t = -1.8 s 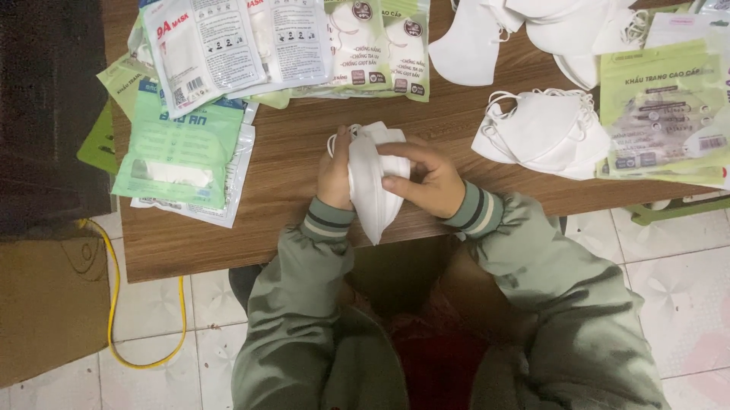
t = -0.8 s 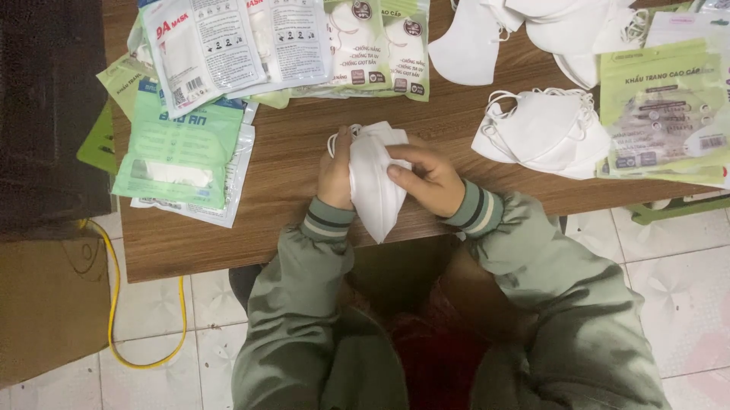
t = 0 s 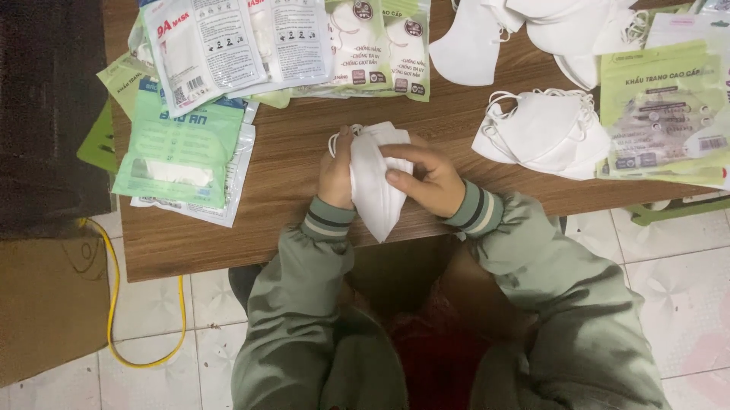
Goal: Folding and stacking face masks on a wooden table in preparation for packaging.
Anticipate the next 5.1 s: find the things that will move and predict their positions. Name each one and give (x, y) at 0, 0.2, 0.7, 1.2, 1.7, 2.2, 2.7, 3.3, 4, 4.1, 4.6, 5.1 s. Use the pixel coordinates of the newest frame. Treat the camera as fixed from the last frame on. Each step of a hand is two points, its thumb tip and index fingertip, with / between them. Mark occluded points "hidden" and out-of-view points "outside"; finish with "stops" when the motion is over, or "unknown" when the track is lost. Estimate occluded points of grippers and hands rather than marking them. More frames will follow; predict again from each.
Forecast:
stack of folded white masks: (376, 178) (377, 177) (378, 178) (383, 177) (248, 171) (230, 181) (233, 177) (234, 180) (372, 196) (376, 198) (386, 167) (418, 100)
light green mask pouch: (664, 112) (664, 112) (664, 112) (664, 112) (664, 112) (669, 106) (707, 84) (397, 145) (380, 140) (380, 140) (380, 140) (370, 168)
left hand: (348, 129)/(360, 133) (346, 129)/(357, 132) (349, 127)/(352, 129) (375, 141)/(358, 133) (268, 126)/(290, 132) (224, 152)/(259, 150) (228, 151)/(259, 137) (224, 156)/(251, 147) (356, 146)/(342, 142) (369, 146)/(349, 140) (336, 134)/(340, 134) (396, 179)/(372, 152)
right hand: (385, 173)/(376, 146) (385, 174)/(377, 145) (385, 171)/(393, 113) (394, 181)/(384, 140) (547, 82)/(547, 67) (685, 133)/outside outside (361, 178)/(356, 156) (387, 167)/(365, 184) (400, 166)/(378, 181) (393, 163)/(382, 145) (426, 97)/(431, 77)

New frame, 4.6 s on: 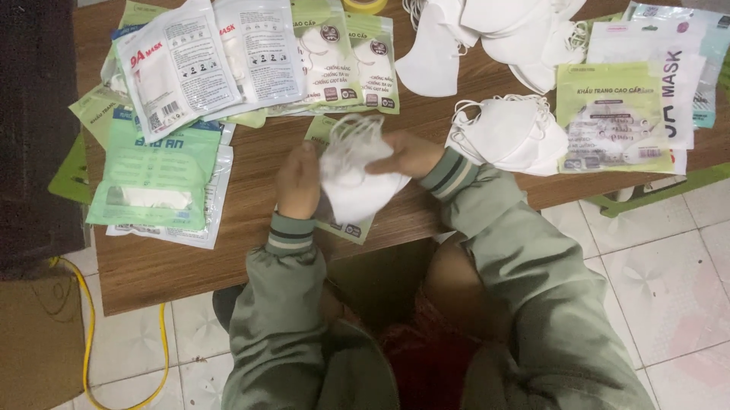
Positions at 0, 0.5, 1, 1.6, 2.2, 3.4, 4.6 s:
stack of folded white masks: (357, 173) (381, 109) (384, 108) (384, 106) (383, 106) (358, 213) (356, 169)
light green mask pouch: (340, 188) (343, 177) (304, 189) (304, 190) (292, 185) (302, 176) (293, 180)
left hand: (307, 145)/(312, 146) (369, 186)/(345, 163) (333, 180)/(319, 169) (356, 192)/(336, 156) (350, 190)/(336, 168) (335, 172)/(336, 173) (316, 157)/(316, 146)
right hand: (363, 168)/(352, 154) (387, 106)/(391, 89) (391, 102)/(396, 88) (391, 103)/(394, 89) (390, 105)/(394, 92) (369, 206)/(347, 197) (362, 158)/(357, 144)

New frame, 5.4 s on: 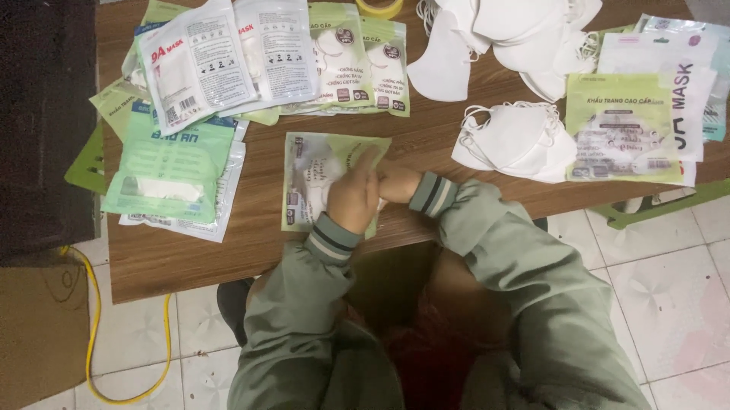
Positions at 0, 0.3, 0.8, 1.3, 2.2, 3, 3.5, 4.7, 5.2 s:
light green mask pouch: (331, 182) (339, 187) (347, 191) (320, 221) (97, 152) (65, 38) (117, 23) (289, 73) (289, 73)
pile of white masks: (516, 141) (516, 141) (516, 141) (516, 141) (516, 141) (516, 141) (516, 141) (454, 135) (454, 137)
left hand: (374, 172)/(373, 145) (394, 182)/(390, 154) (408, 187)/(404, 170) (351, 168)/(349, 175) (187, 161)/(164, 152) (168, 165)/(169, 157) (186, 157)/(187, 148) (369, 156)/(370, 150) (362, 169)/(365, 163)
right hand: (362, 183)/(359, 173) (371, 183)/(370, 176) (386, 179)/(383, 169) (385, 168)/(384, 157) (275, 116)/(289, 85) (243, 108)/(204, 48) (263, 120)/(241, 61) (432, 147)/(420, 103) (441, 119)/(430, 113)

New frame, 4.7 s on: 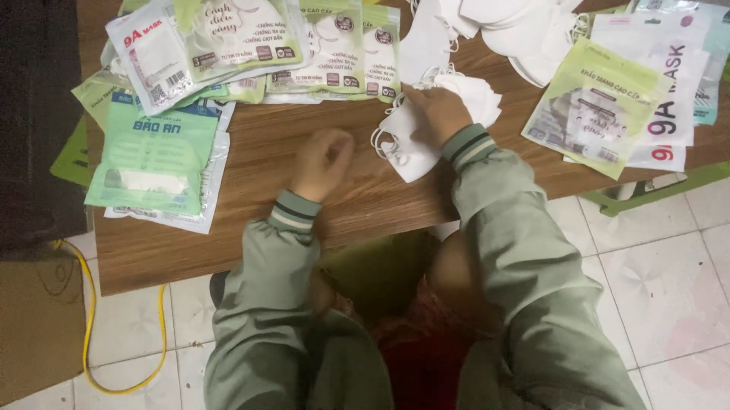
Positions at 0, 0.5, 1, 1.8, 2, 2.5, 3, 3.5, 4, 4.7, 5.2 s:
folded white face mask: hidden hidden (366, 165) (343, 153) (343, 152) (345, 153) (330, 141) (342, 161) hidden hidden hidden
folded white face mask: hidden hidden hidden hidden hidden hidden (400, 124) (369, 167) (369, 168) (346, 154) (346, 155)
left hand: (350, 142)/(352, 135) (344, 154)/(347, 148) (346, 151)/(354, 145) (316, 136)/(323, 128) (316, 136)/(323, 127) (318, 138)/(325, 129) (311, 137)/(317, 131) (338, 144)/(345, 140) (345, 147)/(351, 142) (322, 140)/(328, 134) (325, 141)/(332, 135)
right hand: (417, 133)/(404, 87) (426, 104)/(415, 98) (357, 149)/(355, 133) (423, 160)/(411, 134) (426, 157)/(414, 135) (423, 156)/(413, 133) (411, 120)/(401, 109) (369, 149)/(366, 146) (365, 152)/(364, 150) (416, 164)/(399, 138) (423, 156)/(415, 141)

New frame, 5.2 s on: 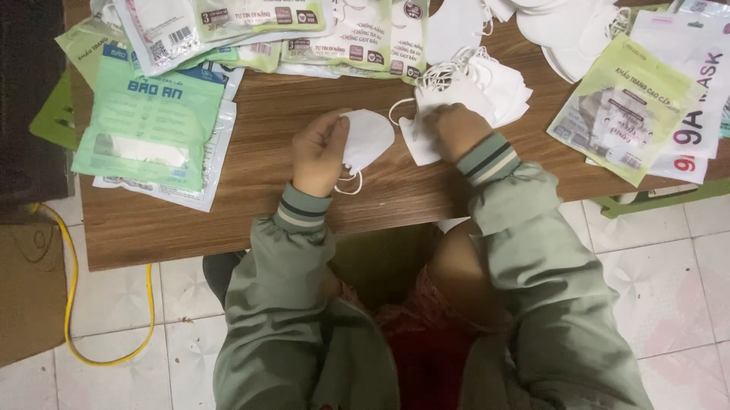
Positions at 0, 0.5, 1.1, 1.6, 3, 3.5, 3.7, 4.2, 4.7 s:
folded white face mask: (364, 138) (339, 121) hidden hidden hidden hidden hidden hidden hidden
folded white face mask: hidden (402, 124) (387, 159) (388, 161) (382, 149) stops
left hand: (343, 121)/(350, 114) (320, 112)/(323, 101) (364, 128)/(370, 122) (367, 129)/(370, 120) (356, 124)/(359, 120) stops
right hand: (437, 143)/(430, 127) (413, 117)/(409, 113) (385, 128)/(380, 126) (381, 130)/(378, 125) (441, 145)/(429, 118) (441, 143)/(434, 118) (443, 140)/(436, 119) (442, 133)/(442, 121) (437, 130)/(435, 119)

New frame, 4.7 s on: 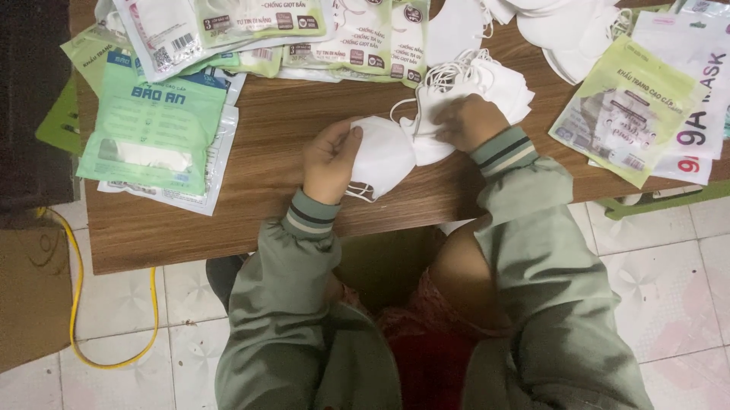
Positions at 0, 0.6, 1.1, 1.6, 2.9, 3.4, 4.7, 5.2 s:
folded white face mask: (381, 153) (381, 152) (380, 152) (350, 133) hidden hidden hidden hidden
folded white face mask: hidden hidden hidden (435, 103) (381, 151) (369, 139) stops
left hand: (355, 129)/(360, 123) (356, 129)/(360, 122) (355, 129)/(360, 123) (329, 121)/(329, 107) (364, 133)/(364, 124) (342, 123)/(343, 114) stops
right hand: (438, 133)/(435, 122) (439, 135)/(435, 124) (439, 130)/(433, 123) (450, 88)/(445, 83) (388, 134)/(387, 129) (432, 129)/(430, 110) (443, 148)/(428, 117) (447, 142)/(433, 117)

